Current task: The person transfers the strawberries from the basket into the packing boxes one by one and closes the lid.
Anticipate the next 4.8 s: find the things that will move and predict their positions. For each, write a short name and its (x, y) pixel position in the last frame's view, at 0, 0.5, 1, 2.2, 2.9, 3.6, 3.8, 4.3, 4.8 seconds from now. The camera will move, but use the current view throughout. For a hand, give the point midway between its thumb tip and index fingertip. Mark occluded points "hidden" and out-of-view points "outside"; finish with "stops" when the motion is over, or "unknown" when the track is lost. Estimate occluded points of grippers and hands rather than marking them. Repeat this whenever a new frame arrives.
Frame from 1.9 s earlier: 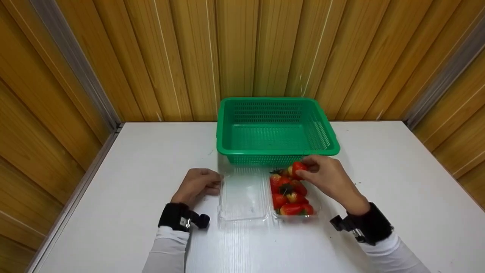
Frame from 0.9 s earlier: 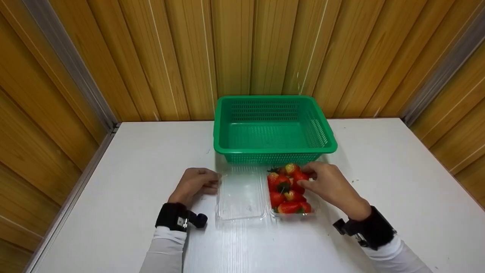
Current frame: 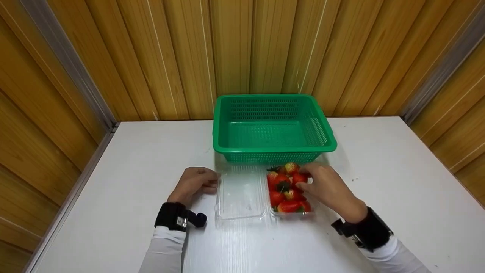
right hand: (302, 182) (301, 180) (302, 183) (301, 184) (304, 177) (312, 167) stops

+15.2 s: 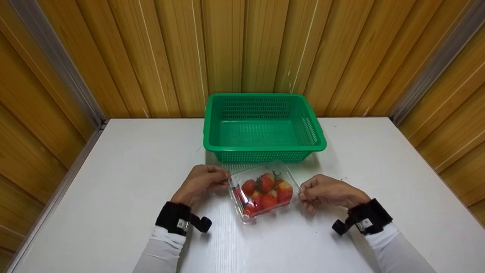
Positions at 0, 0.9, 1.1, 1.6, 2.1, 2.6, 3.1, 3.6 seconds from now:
red strawberry: (268, 202) (260, 196) (260, 196) (260, 195) (262, 192) stops
left hand: (232, 178) (230, 168) (229, 170) (232, 194) (235, 202) (237, 196) stops

